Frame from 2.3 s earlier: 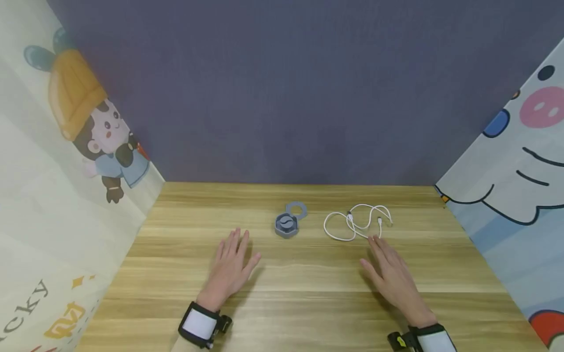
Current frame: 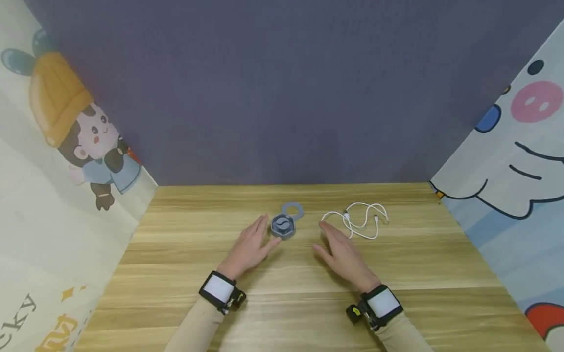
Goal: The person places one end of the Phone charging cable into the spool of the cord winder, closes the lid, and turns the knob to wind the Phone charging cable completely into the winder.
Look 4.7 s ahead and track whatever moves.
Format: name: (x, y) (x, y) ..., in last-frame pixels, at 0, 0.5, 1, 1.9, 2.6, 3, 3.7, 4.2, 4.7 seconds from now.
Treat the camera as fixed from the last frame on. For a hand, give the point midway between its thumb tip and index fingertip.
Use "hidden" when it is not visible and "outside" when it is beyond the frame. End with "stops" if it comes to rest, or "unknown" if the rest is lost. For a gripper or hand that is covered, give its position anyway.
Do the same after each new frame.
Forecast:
gray hexagonal cord winder: (283, 226) (283, 226) (283, 226) (284, 225) (287, 228) (290, 230) (295, 237) (296, 244) (296, 252)
left hand: (274, 228) (279, 225) (279, 222) (281, 223) (284, 226) (287, 229) (292, 239) (293, 247) (292, 253)
right hand: (320, 236) (304, 234) (295, 231) (290, 227) (295, 229) (298, 232) (302, 239) (303, 246) (303, 253)

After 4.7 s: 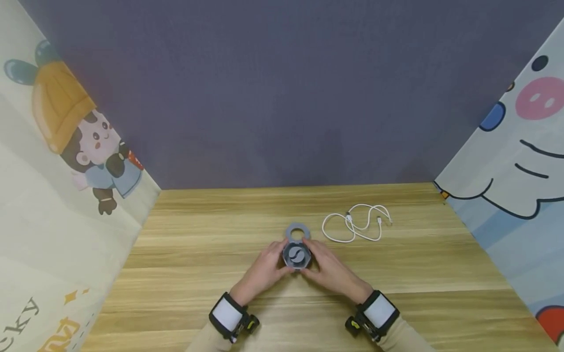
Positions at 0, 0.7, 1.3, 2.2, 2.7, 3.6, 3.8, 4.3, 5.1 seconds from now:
right hand: (304, 256) (304, 262) (303, 261) (297, 263) (297, 263) (298, 264) (297, 264) (302, 256) (371, 214)

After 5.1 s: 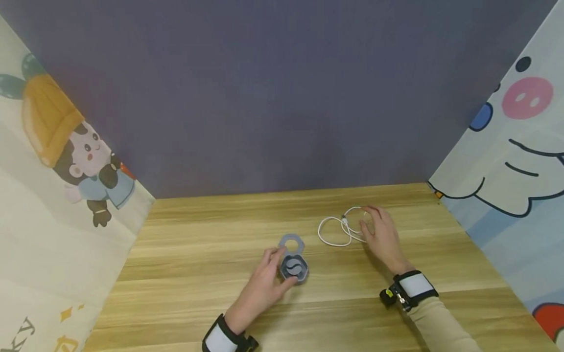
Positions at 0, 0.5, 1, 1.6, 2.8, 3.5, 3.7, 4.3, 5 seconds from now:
white phone charging cable: (349, 226) (349, 226) (350, 226) (350, 226) (340, 232) (324, 249) (317, 255) (309, 260) (299, 244)
left hand: (293, 265) (297, 271) (299, 273) (299, 274) (306, 265) (303, 253) (303, 251) (304, 249) (284, 243)
right hand: (367, 216) (381, 213) (383, 215) (381, 215) (362, 204) (342, 227) (333, 236) (312, 253) (323, 235)

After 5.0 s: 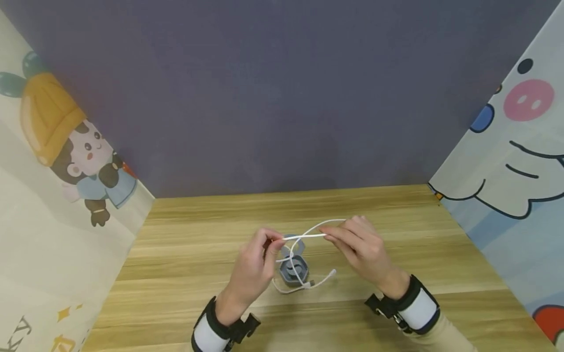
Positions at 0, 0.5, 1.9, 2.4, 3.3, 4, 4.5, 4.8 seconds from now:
white phone charging cable: (302, 244) (296, 228) (292, 221) (293, 222) (295, 223) stops
left hand: (286, 243) (269, 231) (227, 229) (220, 230) (210, 234) (201, 237) (196, 238) (194, 241)
right hand: (327, 236) (335, 226) (371, 220) (380, 220) (399, 223) (413, 223) (421, 221) (422, 218)

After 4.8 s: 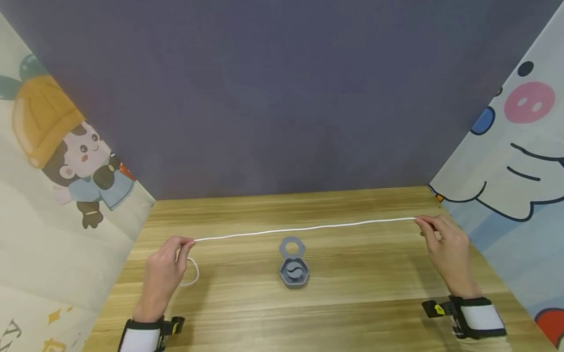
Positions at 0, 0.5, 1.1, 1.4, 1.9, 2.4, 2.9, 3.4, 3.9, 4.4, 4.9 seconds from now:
white phone charging cable: (298, 229) (295, 238) (283, 256) (280, 257) (269, 259) (262, 262) (266, 259) (239, 276) stops
left hand: (193, 244) (201, 253) (211, 265) (213, 266) (219, 261) (255, 248) (278, 247) (296, 260) (293, 269) (285, 272) (286, 273)
right hand: (423, 221) (409, 220) (379, 227) (372, 228) (356, 233) (332, 242) (315, 251) (300, 267) (295, 273) (296, 269) (304, 267)

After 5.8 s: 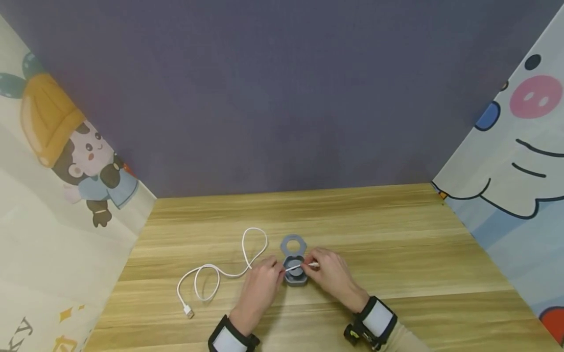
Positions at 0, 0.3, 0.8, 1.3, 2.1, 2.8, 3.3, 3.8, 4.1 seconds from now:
right hand: (307, 268) (307, 270) (306, 269) (306, 269) (308, 270) (313, 267) (312, 267) (295, 275) (296, 278)

